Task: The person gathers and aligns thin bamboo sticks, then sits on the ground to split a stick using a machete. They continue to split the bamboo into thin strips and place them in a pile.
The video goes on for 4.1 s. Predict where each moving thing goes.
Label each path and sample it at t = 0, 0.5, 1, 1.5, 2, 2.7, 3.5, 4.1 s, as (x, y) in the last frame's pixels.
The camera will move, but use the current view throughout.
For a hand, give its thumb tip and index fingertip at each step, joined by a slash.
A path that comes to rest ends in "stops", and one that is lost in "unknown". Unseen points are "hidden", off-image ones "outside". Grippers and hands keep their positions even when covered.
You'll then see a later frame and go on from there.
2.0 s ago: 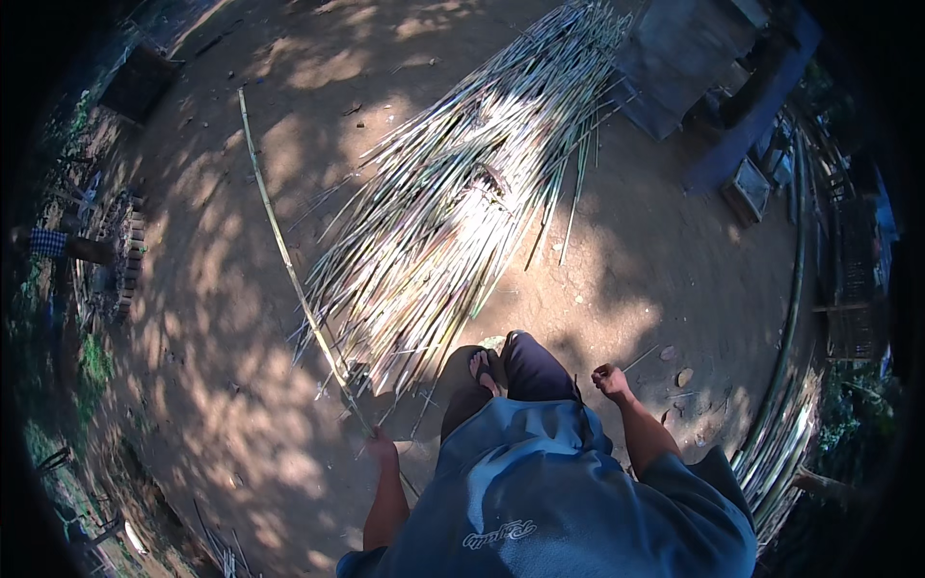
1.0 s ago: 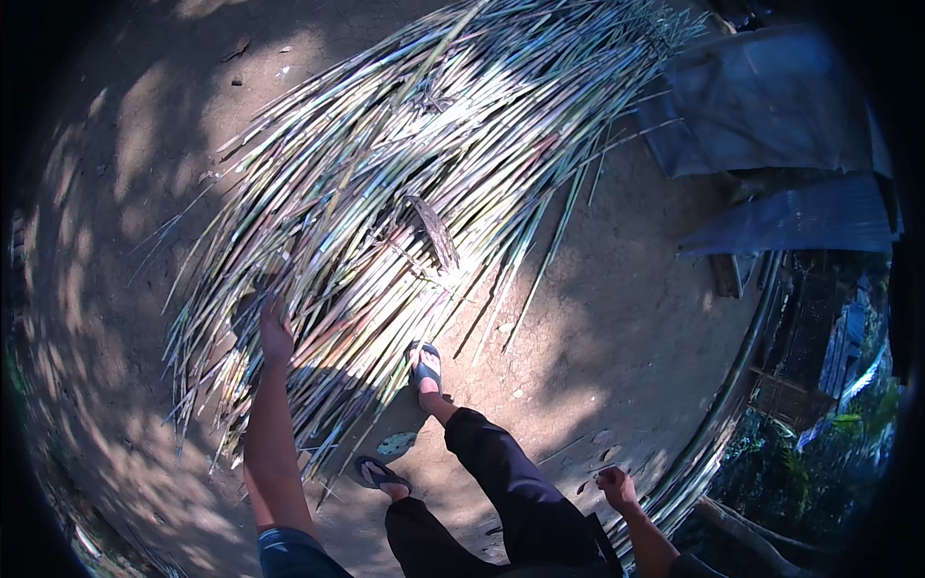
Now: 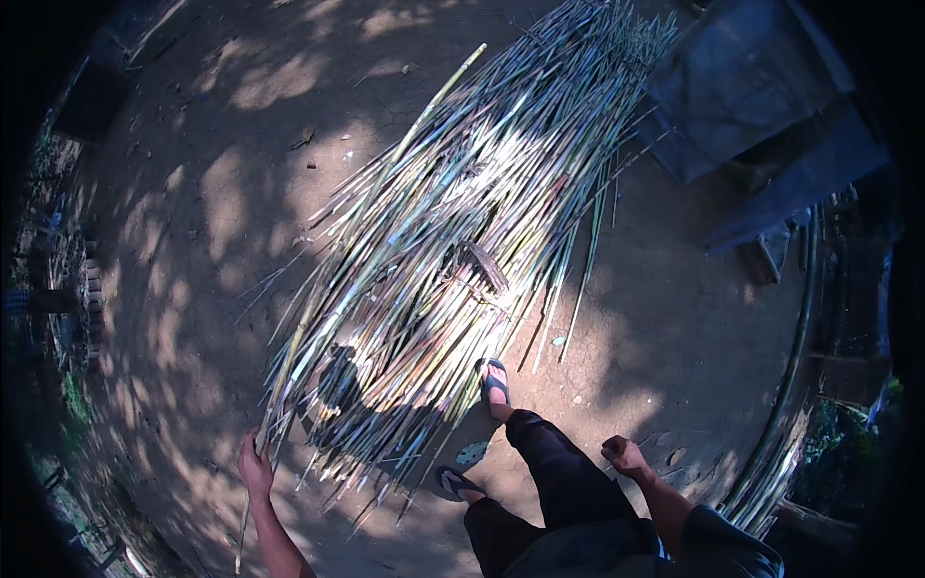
yellow-green bamboo stick: (330, 267) (203, 312) (237, 370) (261, 407) (271, 462) outside outside outside
pale dry bamboo stick: hidden (335, 344) (335, 344) (335, 344) (335, 344) (341, 328) (336, 466) (305, 398)
left hand: (263, 440)/(257, 432) (226, 518)/(224, 510) (316, 530)/(317, 529) (394, 540)/(398, 543) (443, 574)/(443, 575) outside outside outside
right hand: (602, 450)/(606, 445) (576, 447)/(579, 438) (584, 448)/(587, 444) (481, 276)/(481, 274) (415, 273)/(407, 268) (306, 391)/(300, 379) (266, 553)/(249, 535) (199, 568)/(174, 559)

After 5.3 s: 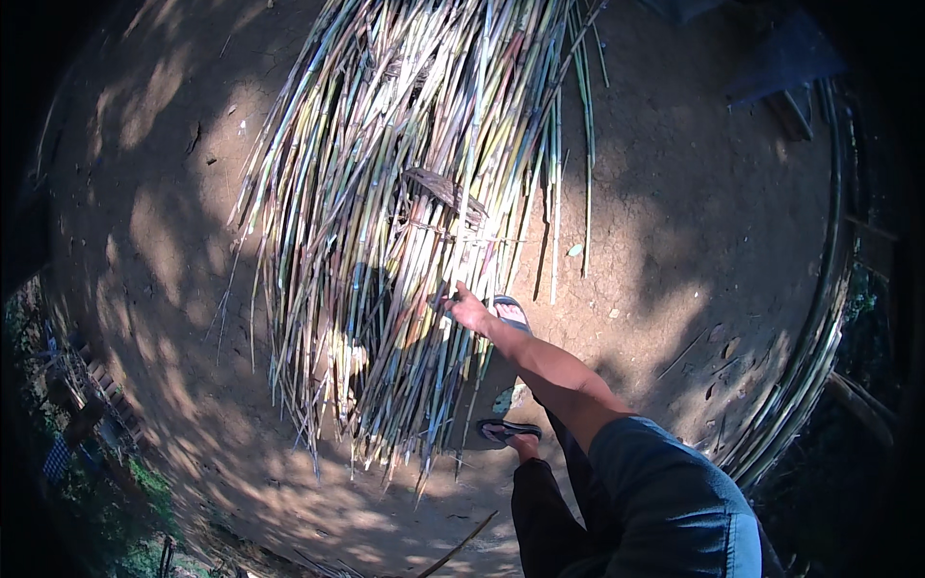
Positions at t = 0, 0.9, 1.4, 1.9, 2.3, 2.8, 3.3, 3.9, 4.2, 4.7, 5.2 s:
yellow-green bamboo stick: (441, 561) (450, 544) (461, 565) outside outside outside outside outside outside outside outside
thin tan bamboo stick: hidden hidden hidden hidden hidden (547, 203) (538, 274) (484, 320) (484, 320) (456, 452) (435, 533)
left hand: outside (375, 553)/(398, 555) (392, 572)/(413, 575) (400, 562)/(420, 567) (433, 562)/(456, 563) (444, 570)/(465, 569) outside outside outside outside outside
right hand: (445, 304)/(452, 279) (533, 180)/(524, 178) (503, 186)/(508, 196) (529, 178)/(541, 180) (503, 226)/(506, 229) (501, 236)/(519, 234) (484, 383)/(485, 373) (449, 486)/(448, 482) (425, 474)/(421, 469) (398, 559)/(400, 555) outside

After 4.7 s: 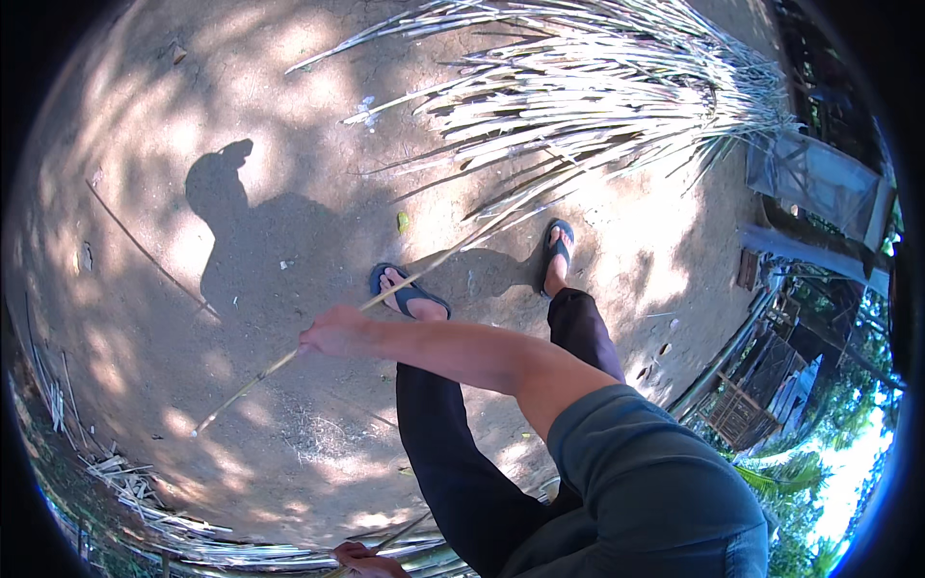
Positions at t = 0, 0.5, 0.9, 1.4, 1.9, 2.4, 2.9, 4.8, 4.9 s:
yellow-green bamboo stick: (387, 540) outside (161, 572) (89, 219) (111, 168) hidden hidden hidden hidden
thin tan bamboo stick: (462, 243) (407, 331) (316, 295) (370, 201) (421, 162) (421, 162) (456, 171) (443, 172) (443, 172)
left hand: (328, 554)/(356, 555) outside (132, 549)/(146, 541) (195, 305)/(210, 326) (214, 446)/(235, 469) (108, 340)/(128, 384) unknown
right hand: (304, 350)/(305, 345) outside/(270, 559) (289, 525)/(253, 502) (514, 370)/(519, 352) (557, 298)/(552, 295) (533, 171)/(532, 168) (544, 104)/(527, 107) (176, 401)/(176, 394) (172, 407)/(171, 401)

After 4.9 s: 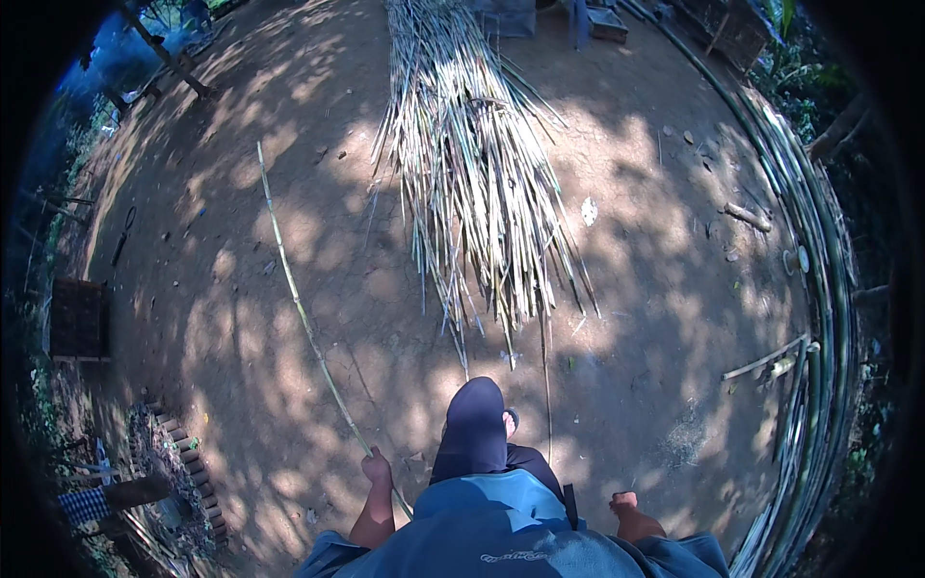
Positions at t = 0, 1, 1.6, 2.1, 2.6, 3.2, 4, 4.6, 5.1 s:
yellow-green bamboo stick: (311, 337) (205, 314) (204, 199) (214, 145) (229, 120) (263, 87) (257, 76) (266, 49) (321, 105)
reddish-brown bamboo stick: hidden hidden hidden hidden (412, 119) (395, 77) (405, 160) (305, 219) (231, 252)
left hand: (371, 445)/(377, 460) (242, 377)/(248, 390) (240, 260)/(244, 273) (239, 203)/(240, 208) (245, 177)/(243, 180) (269, 144)/(266, 155) (253, 124)/(249, 140) (283, 60)/(281, 74) (337, 129)/(349, 133)
right hand: (610, 497)/(607, 496) (422, 321)/(425, 320) (414, 201)/(415, 203) (407, 179)/(411, 178) (414, 130)/(419, 135) (400, 100)/(390, 101) (399, 264)/(405, 283) (231, 428)/(215, 443) (162, 509)/(148, 501)

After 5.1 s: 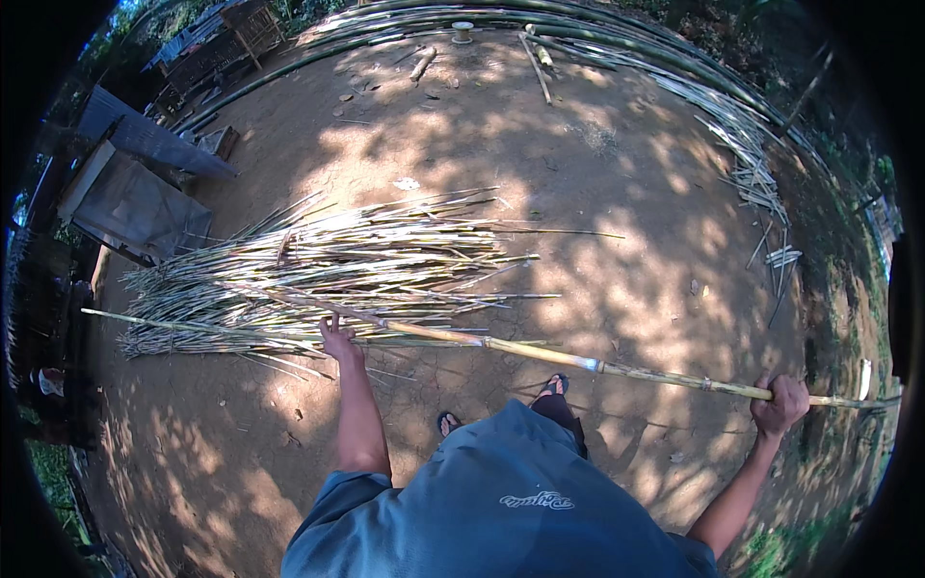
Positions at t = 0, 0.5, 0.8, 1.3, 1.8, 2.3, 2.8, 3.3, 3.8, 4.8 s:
yellow-green bamboo stick: (282, 340) (467, 298) (501, 244) (553, 86) (565, 67) (517, 50) (475, 12) outside outside outside
reddish-brown bamboo stick: (506, 345) (634, 310) (640, 259) (626, 134) (600, 83) (569, 54) (530, 26) (494, 18) (483, 24) (473, 31)
left hand: (322, 320)/(325, 316) (430, 279)/(445, 279) (492, 229)/(503, 228) (600, 116)/(603, 118) (576, 69)/(584, 75) (527, 52)/(536, 56) (477, 15)/(486, 19) outside outside outside
right hand: (772, 368)/(776, 394) (780, 317)/(786, 327) (750, 286)/(755, 278) (700, 169)/(708, 169) (680, 114)/(689, 119) (638, 75)/(647, 80) (596, 40)/(605, 44) (555, 27)/(562, 30) (550, 32)/(554, 35) (557, 39)/(558, 41)

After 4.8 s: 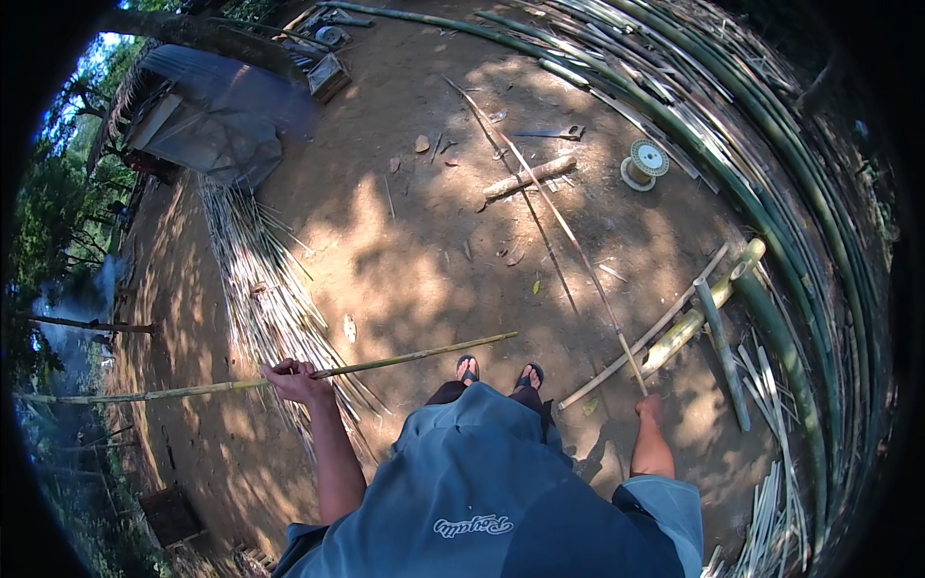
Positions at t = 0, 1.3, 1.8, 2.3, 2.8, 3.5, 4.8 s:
yellow-green bamboo stick: (253, 383) (432, 251) (503, 245) (540, 183) (602, 193) (654, 93) (492, 115)
reddish-brown bamboo stick: (567, 231) (541, 196) stops
left hand: (259, 366)/(286, 368) (454, 262)/(470, 273) (517, 254)/(534, 258) (578, 209)/(586, 216) (501, 161)/(508, 167) (592, 134)/(582, 136) (560, 121)/(578, 135)
right hand: (643, 400)/(648, 398) (612, 449)/(619, 457) (626, 420)/(632, 426) (649, 329)/(656, 335) (699, 227)/(708, 226) (672, 78)/(671, 69) (641, 70)/(643, 73)

